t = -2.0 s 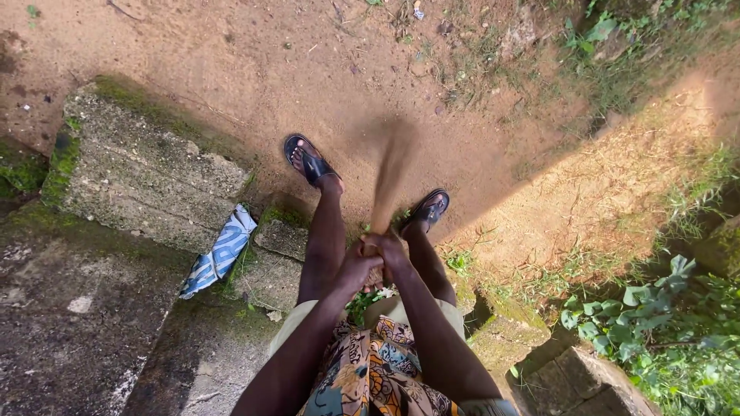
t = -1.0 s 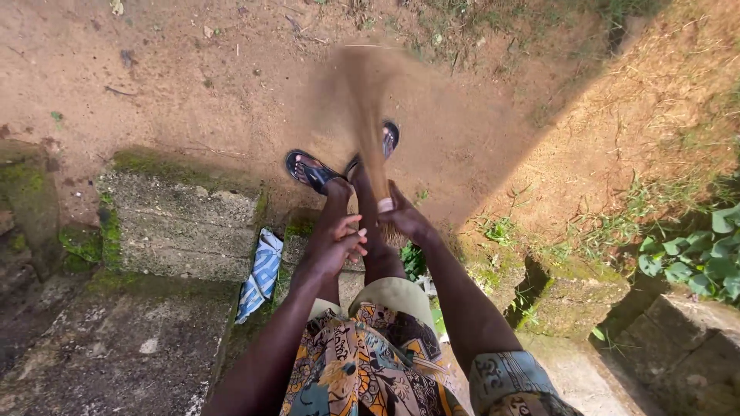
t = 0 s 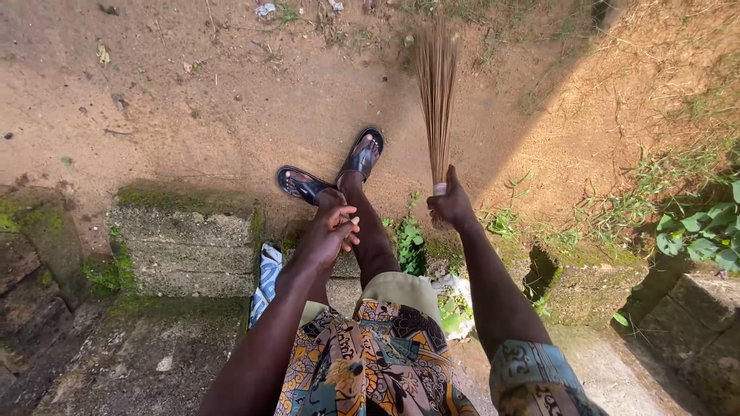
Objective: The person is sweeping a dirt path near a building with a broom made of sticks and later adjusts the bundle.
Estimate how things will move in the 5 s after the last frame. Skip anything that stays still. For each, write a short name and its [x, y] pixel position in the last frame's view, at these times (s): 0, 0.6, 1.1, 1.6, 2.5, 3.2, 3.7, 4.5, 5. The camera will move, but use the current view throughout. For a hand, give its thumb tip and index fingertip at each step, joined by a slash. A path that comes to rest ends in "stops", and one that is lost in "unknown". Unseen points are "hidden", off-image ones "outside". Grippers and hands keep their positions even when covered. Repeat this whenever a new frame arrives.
stick broom: [438, 121] [422, 112] [416, 101] [320, 132] [333, 198] [288, 199] [279, 194] [226, 202] [235, 219]
left hand: [356, 222]/[356, 210] [371, 203]/[370, 192] [352, 191]/[352, 181] [291, 197]/[297, 184] [197, 253]/[221, 229] [101, 277]/[146, 235] [71, 267]/[129, 220] [17, 276]/[82, 225] [52, 283]/[110, 237]
right hand: [430, 203]/[450, 163] [414, 194]/[433, 153] [403, 197]/[426, 157] [343, 223]/[353, 173] [332, 268]/[336, 255] [296, 273]/[303, 248] [285, 265]/[292, 249] [237, 272]/[244, 257] [236, 283]/[242, 273]

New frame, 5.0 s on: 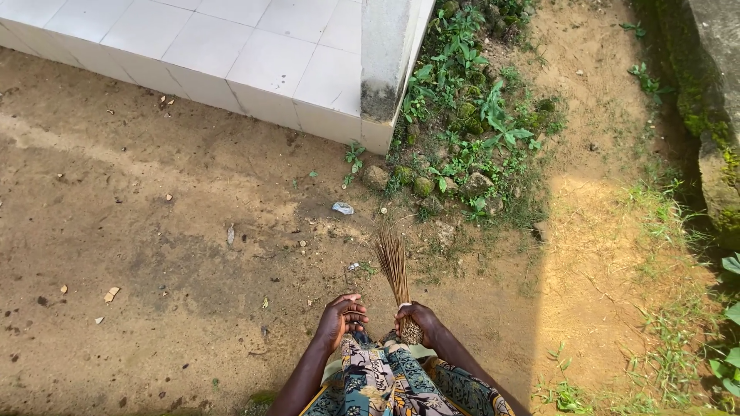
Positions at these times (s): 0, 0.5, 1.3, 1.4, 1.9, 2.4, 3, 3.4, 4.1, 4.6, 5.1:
stick broom: [398, 283] [410, 284] [437, 265] [440, 263] [453, 262] [480, 271] [482, 262] [466, 255] [415, 251] [429, 247] [457, 239]
left hand: [352, 299]/[359, 294] [358, 296]/[364, 290] [390, 286]/[393, 279] [394, 285]/[396, 278] [412, 282]/[414, 276] [441, 290]/[442, 285] [440, 286]/[443, 284] [427, 275]/[429, 276] [410, 278]/[413, 278] stops
right hand: [398, 313]/[399, 312] [410, 313]/[411, 313] [441, 293]/[442, 293] [444, 292]/[445, 291] [459, 288]/[459, 288] [487, 301]/[486, 299] [486, 294]/[486, 292] [471, 283]/[471, 280] [447, 292]/[444, 268] [457, 286]/[454, 264] [464, 271]/[470, 253]

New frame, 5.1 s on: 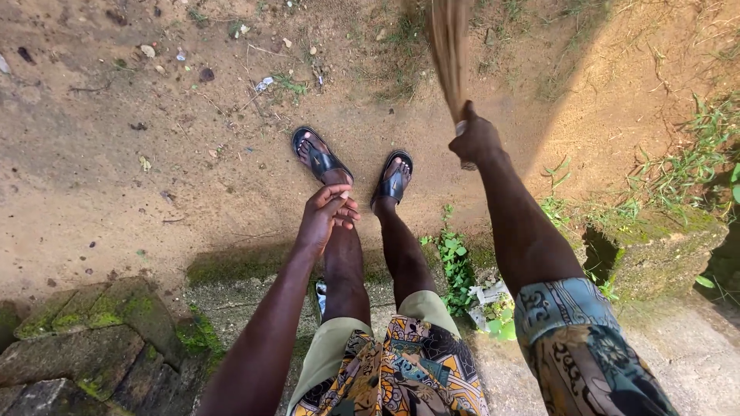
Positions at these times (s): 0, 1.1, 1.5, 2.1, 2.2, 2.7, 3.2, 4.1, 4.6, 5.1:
stick broom: [453, 69] [375, 143] [268, 165] [269, 107] [310, 81] [267, 113] [247, 74] outside outside outside
left hand: [343, 196]/[351, 188] [324, 208]/[331, 199] [308, 203]/[317, 195] [268, 194]/[278, 184] [256, 189]/[267, 178] [236, 186]/[248, 175] [272, 144]/[281, 134] [294, 119]/[303, 110] [299, 107]/[308, 99] [293, 105]/[303, 97]
right hand: [457, 148]/[475, 101] [365, 238]/[384, 194] [342, 253]/[329, 201] [336, 203]/[312, 148] [339, 189]/[338, 133] [331, 199]/[316, 146] [346, 147]/[310, 86] [414, 89]/[418, 24] [418, 85]/[425, 23] [343, 105]/[348, 49]

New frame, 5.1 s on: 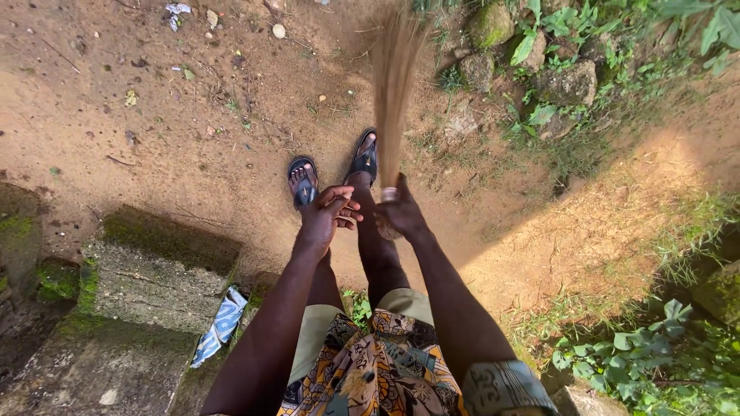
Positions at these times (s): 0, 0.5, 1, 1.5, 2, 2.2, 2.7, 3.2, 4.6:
stick broom: [392, 121] [389, 128] [372, 56] [341, 1] outside outside outside outside outside
left hand: [345, 196]/[352, 190] [336, 194]/[344, 187] [322, 163]/[332, 155] [300, 126]/[312, 118] [278, 86]/[291, 81] [266, 65]/[281, 61] [270, 47]/[286, 44] [310, 26]/[325, 26] outside
right hand: [376, 210]/[398, 170] [380, 228]/[399, 182] [385, 172]/[395, 119] [374, 127]/[381, 56] [386, 97]/[388, 10] [385, 49]/outside [370, 36]/outside [532, 102]/[569, 46] outside

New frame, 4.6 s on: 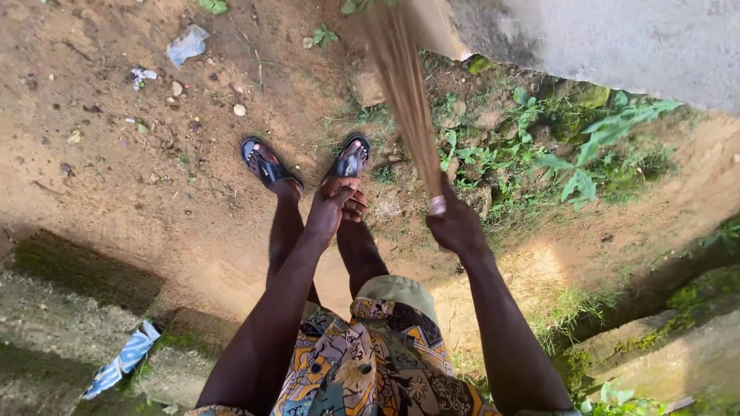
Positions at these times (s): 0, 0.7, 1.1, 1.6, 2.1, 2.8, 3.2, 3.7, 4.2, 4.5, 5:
stick broom: [415, 121] [440, 109] [383, 23] outside [378, 17] outside outside outside outside [324, 59] outside
left hand: [349, 183]/[357, 178] [321, 181]/[332, 173] [298, 154]/[311, 147] [264, 127]/[281, 123] [242, 114]/[260, 110] [263, 99]/[279, 96] [258, 89]/[275, 89] [247, 96]/[264, 93] [237, 77]/[256, 76] [233, 62]/[250, 62] [222, 50]/[239, 49]
right hand: [427, 215]/[443, 164] [489, 146]/[478, 124] [427, 40]/[400, 5] [403, 16]/outside [450, 68]/[425, 29] [403, 31]/outside outside outside [349, 11]/outside [308, 108]/[322, 110] [273, 66]/[299, 15]

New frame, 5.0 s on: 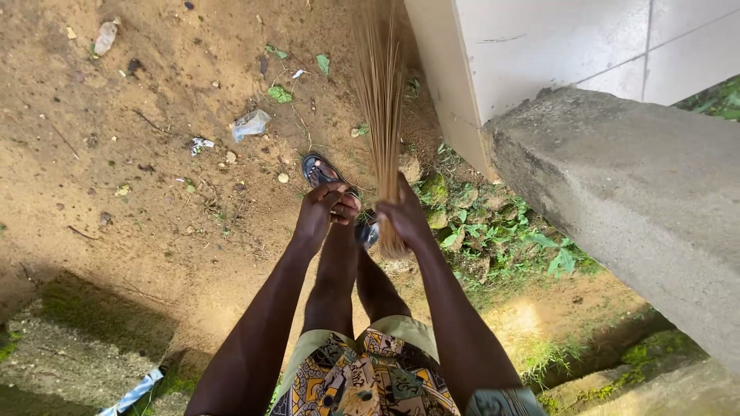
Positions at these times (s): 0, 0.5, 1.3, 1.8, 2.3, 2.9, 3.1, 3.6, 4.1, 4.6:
stick broom: [385, 144] [332, 134] [359, 88] [367, 256] [458, 288] [460, 336] [449, 343] [420, 321] [357, 356] [319, 368]
left hand: [340, 191]/[349, 187] [328, 196]/[338, 193] [314, 211]/[326, 205] [316, 295]/[332, 280] [381, 366]/[392, 342] outside/[405, 399] outside outside outside outside
right hand: [377, 206]/[399, 167] [370, 217]/[377, 160] [385, 176]/[395, 119] [394, 330]/[407, 269] [460, 350]/[479, 297] [460, 391]/[476, 332] [451, 394]/[468, 335] [413, 367]/[419, 325] [354, 397]/[366, 350] outside/[340, 355]

